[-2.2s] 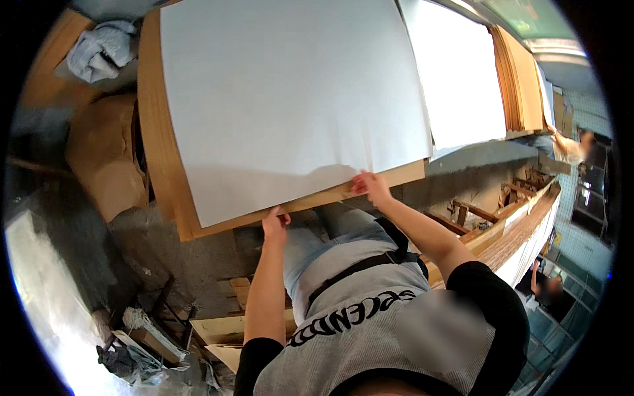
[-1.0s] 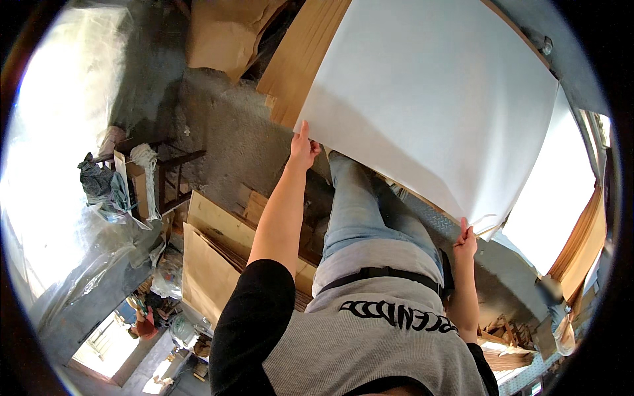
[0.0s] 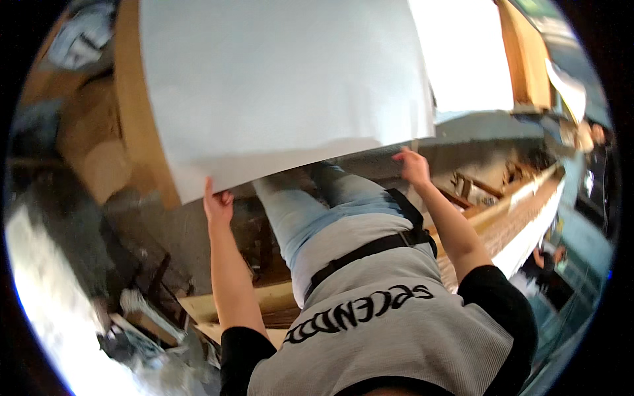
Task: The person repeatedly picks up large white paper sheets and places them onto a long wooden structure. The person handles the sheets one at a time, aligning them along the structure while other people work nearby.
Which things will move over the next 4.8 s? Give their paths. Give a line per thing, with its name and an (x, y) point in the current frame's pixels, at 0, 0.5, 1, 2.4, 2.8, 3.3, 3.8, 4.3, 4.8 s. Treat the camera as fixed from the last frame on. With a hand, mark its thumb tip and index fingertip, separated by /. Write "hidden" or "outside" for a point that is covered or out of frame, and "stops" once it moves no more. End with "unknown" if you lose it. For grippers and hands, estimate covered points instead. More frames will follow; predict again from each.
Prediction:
large white paper sheet with brown backing sheet: (282, 79) (290, 67) (297, 65) (582, 254) (573, 283) (541, 330) (489, 291) (484, 280) (486, 277)
thin wooden stick: (412, 148) (389, 148) (391, 151) (552, 319) (532, 312) (498, 299) (463, 285) (462, 270) (463, 275)
right hand: (405, 150)/(397, 159) (376, 143)/(374, 154) (373, 150)/(370, 157) (555, 315)/(553, 312) (542, 370)/(545, 368) outside (468, 279)/(459, 276) (465, 270)/(458, 269) (466, 271)/(459, 269)

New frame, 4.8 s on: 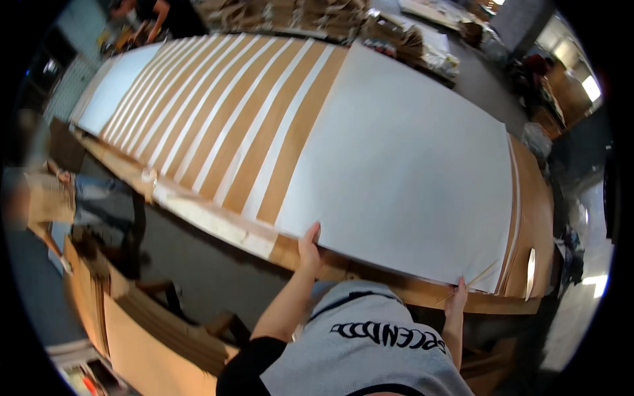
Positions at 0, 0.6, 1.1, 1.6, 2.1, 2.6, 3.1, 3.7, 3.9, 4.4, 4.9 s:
large white paper sheet with brown backing sheet: (401, 173) (403, 178) (404, 176) (400, 185) (402, 195) (404, 194) (415, 191) (411, 175) (428, 185) (449, 194) (449, 194)
thin wooden stick: (472, 280) (474, 284) (469, 287) (466, 290) (466, 283) (480, 293) (474, 290) (474, 300) (476, 300) (443, 326) (427, 371)
left hand: (314, 224)/(318, 217) (277, 219)/(282, 226) (277, 219)/(280, 230) (275, 220)/(266, 228) (321, 247)/(324, 241) (319, 245)/(322, 241) (320, 245)/(321, 242) (316, 244)/(317, 239) (319, 244)/(320, 239) (323, 234)/(326, 231) (456, 332)/(458, 334)
right hand: (464, 277)/(460, 273) (468, 278)/(464, 274) (465, 279)/(461, 279) (463, 282)/(459, 279) (457, 281)/(448, 288) (478, 287)/(467, 290) (470, 286)/(460, 290) (472, 304)/(464, 303) (467, 306)/(467, 303) (444, 330)/(435, 329) (422, 379)/(414, 377)

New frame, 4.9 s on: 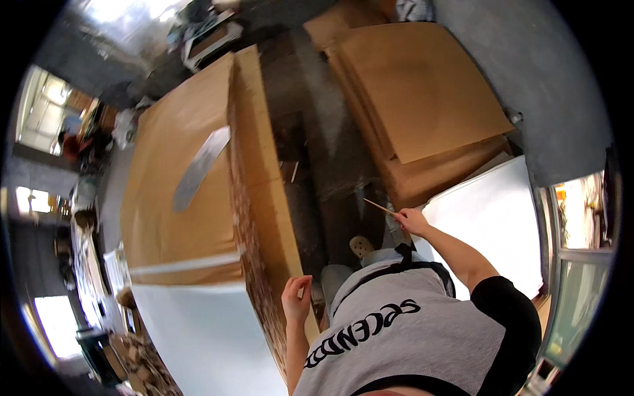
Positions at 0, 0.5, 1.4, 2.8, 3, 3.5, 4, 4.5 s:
thin wooden stick: (384, 209) (378, 179) (383, 42) (405, 52) (393, 39) (395, 53) (397, 73) (416, 146)
large brown paper sheet: (421, 89) (421, 89) (421, 89) (421, 78) (422, 76) (419, 82) (413, 80) (406, 92)
left hand: (309, 284)/(310, 279) (308, 200)/(310, 198) (271, 101)/(272, 103) (308, 37)/(307, 40) (320, 37)/(318, 39) (360, 35)/(360, 39) (374, 40)/(373, 43) (351, 59)/(351, 66)
right hand: (396, 214)/(398, 221) (388, 187)/(389, 191) (390, 48)/(389, 47) (403, 54)/(404, 50) (394, 45)/(395, 45) (390, 56)/(393, 55) (390, 73)/(395, 76) (404, 146)/(411, 151)

